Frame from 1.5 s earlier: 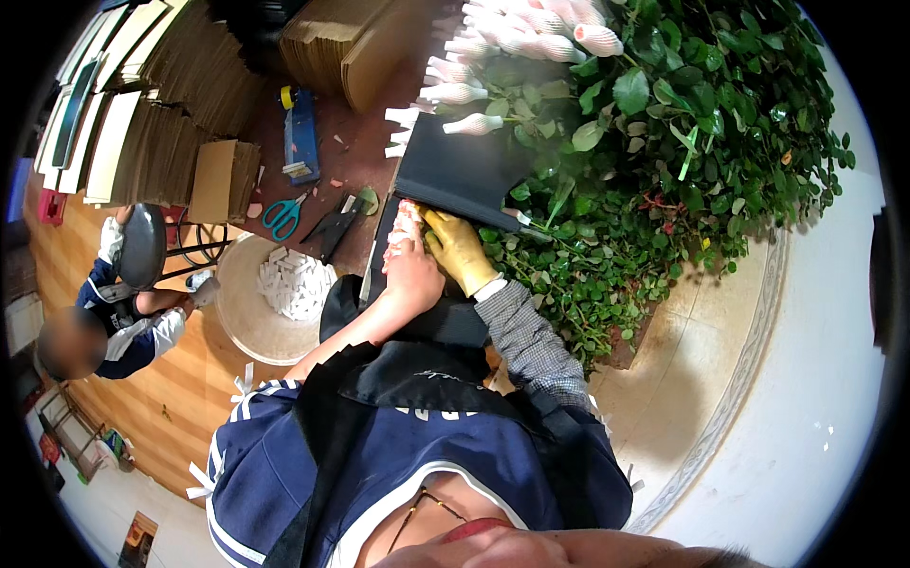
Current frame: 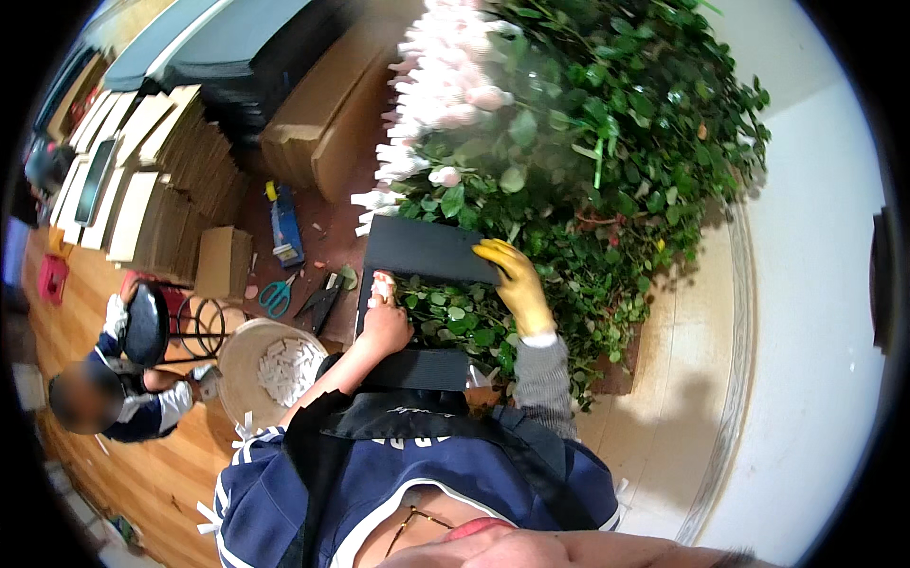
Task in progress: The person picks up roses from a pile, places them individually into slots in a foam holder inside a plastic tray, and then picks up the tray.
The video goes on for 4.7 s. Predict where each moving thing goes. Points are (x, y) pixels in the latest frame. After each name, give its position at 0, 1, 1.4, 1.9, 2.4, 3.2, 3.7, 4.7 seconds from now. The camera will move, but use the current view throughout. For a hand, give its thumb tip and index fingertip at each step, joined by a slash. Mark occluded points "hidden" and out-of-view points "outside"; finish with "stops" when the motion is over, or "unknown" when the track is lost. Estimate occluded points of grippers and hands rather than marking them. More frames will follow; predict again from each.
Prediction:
black wrapping sheet: (427, 253) (414, 329) (413, 336) (410, 333) (407, 329) (404, 343) (405, 349) (432, 304)
small cardboard strip: (216, 261) (218, 256) (210, 256) (216, 257) (210, 243) (351, 317) (385, 297) (378, 292)
small cardboard strip: hidden hidden hidden hidden (237, 253) (268, 260) stops
left hand: (409, 327)/(394, 315) (238, 269)/(220, 279) (223, 261)/(189, 267) (227, 269)/(203, 257) (220, 262)/(189, 245) (348, 309)/(352, 317) (381, 297)/(362, 293) (387, 322)/(372, 315)
right hand: (495, 271)/(481, 250) (404, 330)/(397, 285) (401, 330)/(395, 285) (401, 327)/(394, 283) (401, 324)/(394, 281) (403, 324)/(394, 287) (394, 329)/(394, 282) (476, 263)/(453, 211)

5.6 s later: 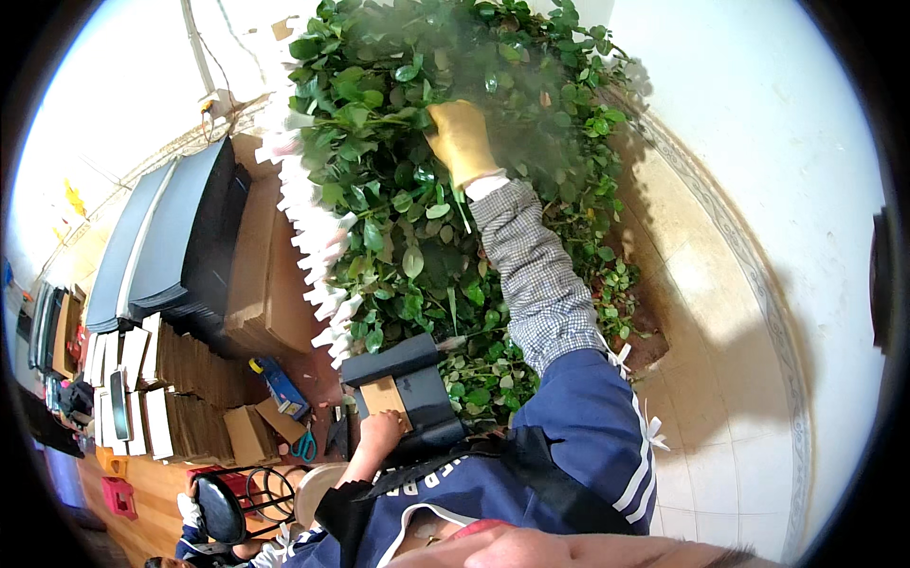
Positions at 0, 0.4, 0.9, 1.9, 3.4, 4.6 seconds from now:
long-stemmed pink rose: (419, 121) (437, 119) (420, 213) (486, 395) (466, 403) (466, 403)
left hand: (406, 423)/(395, 420) (407, 421)/(397, 419) (407, 418)/(396, 418) (381, 407)/(386, 409) (396, 415)/(391, 399) (401, 436)/(395, 418)
right hand: (433, 137)/(433, 122) (481, 127)/(462, 110) (455, 234)/(453, 227) (515, 390)/(505, 386) (457, 190)/(437, 174) (486, 134)/(489, 118)

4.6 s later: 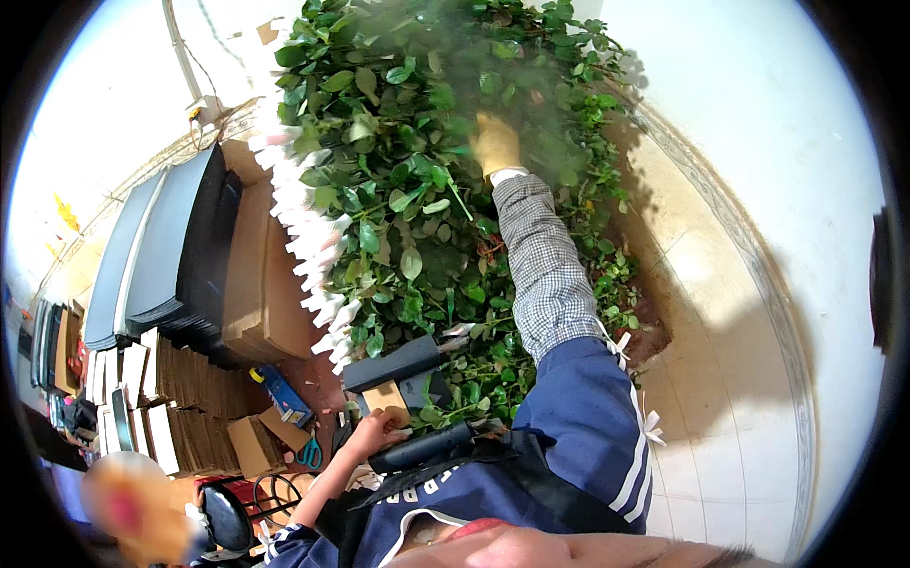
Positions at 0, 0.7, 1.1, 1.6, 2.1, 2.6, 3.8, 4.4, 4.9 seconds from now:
long-stemmed pink rose: (455, 121) (458, 117) (439, 296) (486, 388) (491, 398) stops
long-stemmed pink rose: hidden hidden hidden hidden hidden hidden (486, 239) (496, 289) (474, 295)
right hand: (476, 131)/(478, 114) (503, 109)/(497, 104) (521, 253)/(474, 248) (532, 373)/(523, 369) (531, 380)/(518, 362) (515, 319)/(509, 289) (542, 240)/(545, 225) (563, 286)/(566, 259) (505, 298)/(497, 291)

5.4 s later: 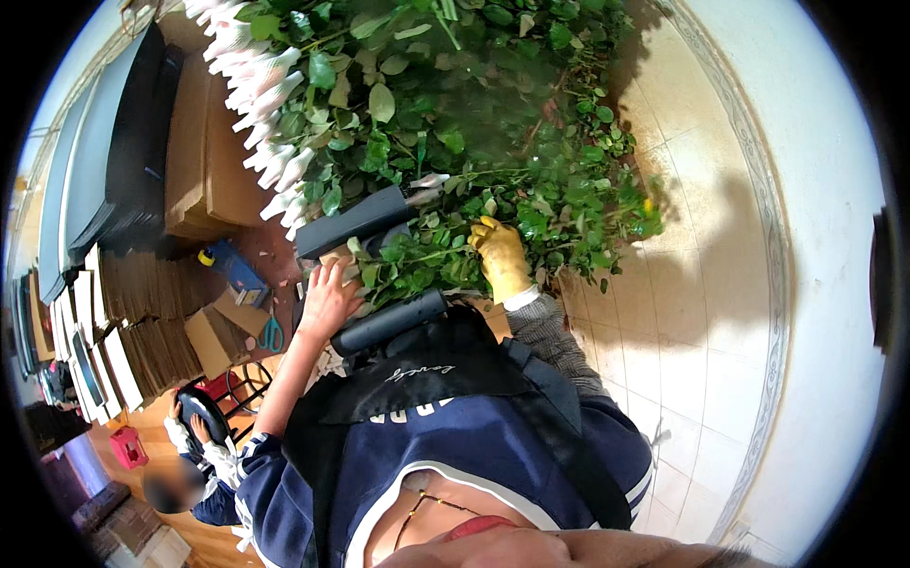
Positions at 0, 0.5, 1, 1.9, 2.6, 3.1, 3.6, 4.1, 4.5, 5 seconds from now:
long-stemmed pink rose: (512, 173) (507, 169) (527, 149) (459, 231) (415, 254) (423, 256) (436, 254) (691, 269) hidden hidden
white mesh bud sleeve: (429, 180) (429, 180) (431, 178) (370, 261) hidden hidden hidden hidden hidden hidden
left hand: (360, 298)/(357, 278) (355, 300)/(346, 264) (360, 300)/(349, 267) (317, 279)/(325, 267) (370, 302)/(317, 259) (378, 298)/(318, 280) (397, 296)/(310, 267) (359, 277)/(348, 245) (360, 305)/(358, 284) (357, 300)/(357, 284)
right hand: (473, 246)/(469, 235) (503, 180)/(500, 159) (557, 147)/(547, 134) (549, 210)/(528, 190) (496, 236)/(473, 217) (488, 239)/(466, 226) (503, 234)/(483, 218) (665, 291)/(679, 289) (576, 216)/(586, 199) (547, 148)/(546, 143)

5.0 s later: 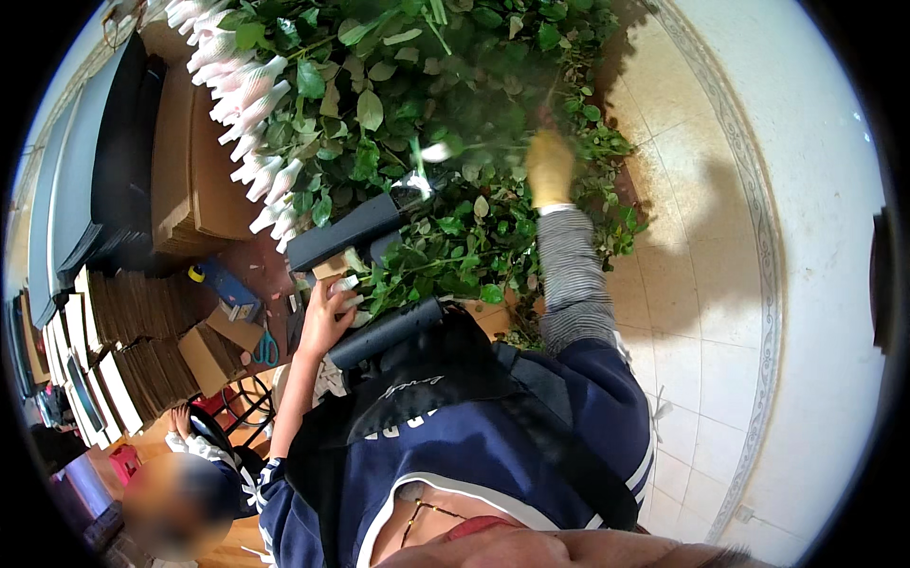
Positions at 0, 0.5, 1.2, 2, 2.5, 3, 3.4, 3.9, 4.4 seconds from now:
long-stemmed pink rose: (526, 159) (441, 238) (464, 253) (444, 245) stops
long-stemmed pink rose: hidden hidden hidden hidden hidden (424, 43) (418, 64) (442, 200) (456, 227)
left hand: (350, 310)/(349, 294) (352, 309)/(339, 277) (344, 306)/(335, 279) (351, 308)/(339, 280) (353, 308)/(339, 281) (348, 309)/(336, 281) (349, 306)/(337, 278) (358, 304)/(342, 275) (356, 303)/(344, 276)
right hand: (535, 147)/(534, 143) (435, 241)/(436, 240) (470, 249)/(470, 220) (500, 50)/(507, 28) (548, 98)/(543, 91) (459, 67)/(458, 42) (437, 88)/(434, 84) (483, 179)/(470, 176) (467, 222)/(467, 224)

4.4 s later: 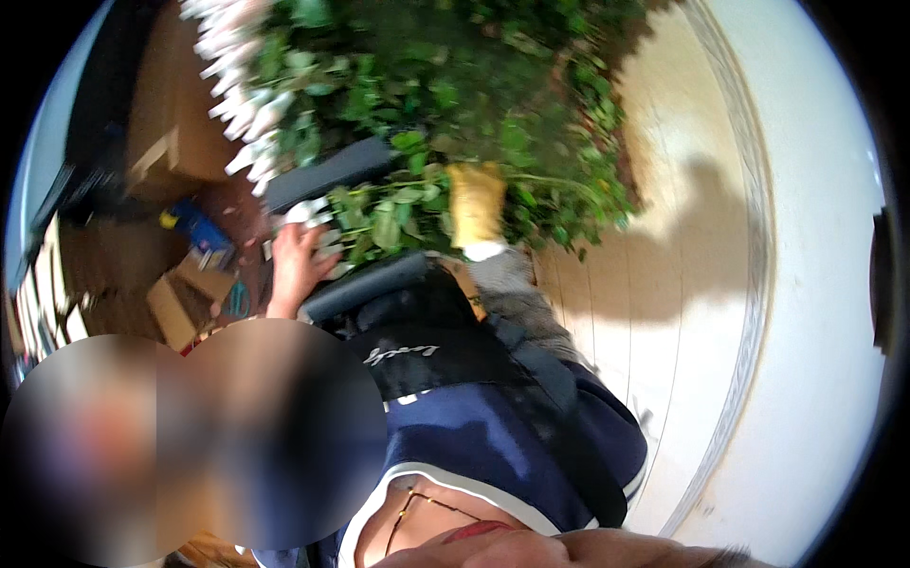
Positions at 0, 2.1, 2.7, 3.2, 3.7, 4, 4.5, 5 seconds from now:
long-stemmed pink rose: hidden (422, 198) (408, 204) (391, 202) stops
long-stemmed pink rose: (433, 199) (433, 199) (433, 199) (409, 185) (386, 188) stops
long-stemmed pink rose: (448, 182) (413, 176) (413, 176) (406, 173) (397, 173) (382, 180) stops
bunch of white mesh bud sleeves: hidden (326, 257) (287, 263) (284, 269) (292, 289) (279, 337) stops
left hand: (334, 254)/(324, 225) (296, 264)/(299, 268) (270, 254)/(272, 254) (274, 255)/(277, 258) (276, 293)/(281, 292) (277, 343)/(268, 351) (319, 258)/(321, 254) (335, 270)/(325, 256)
right hand: (460, 178)/(459, 180) (369, 247)/(376, 240) (350, 228)/(358, 227) (358, 211)/(362, 204) (358, 199)/(364, 192) (358, 204)/(359, 196) (361, 260)/(355, 243) (366, 271)/(364, 254)

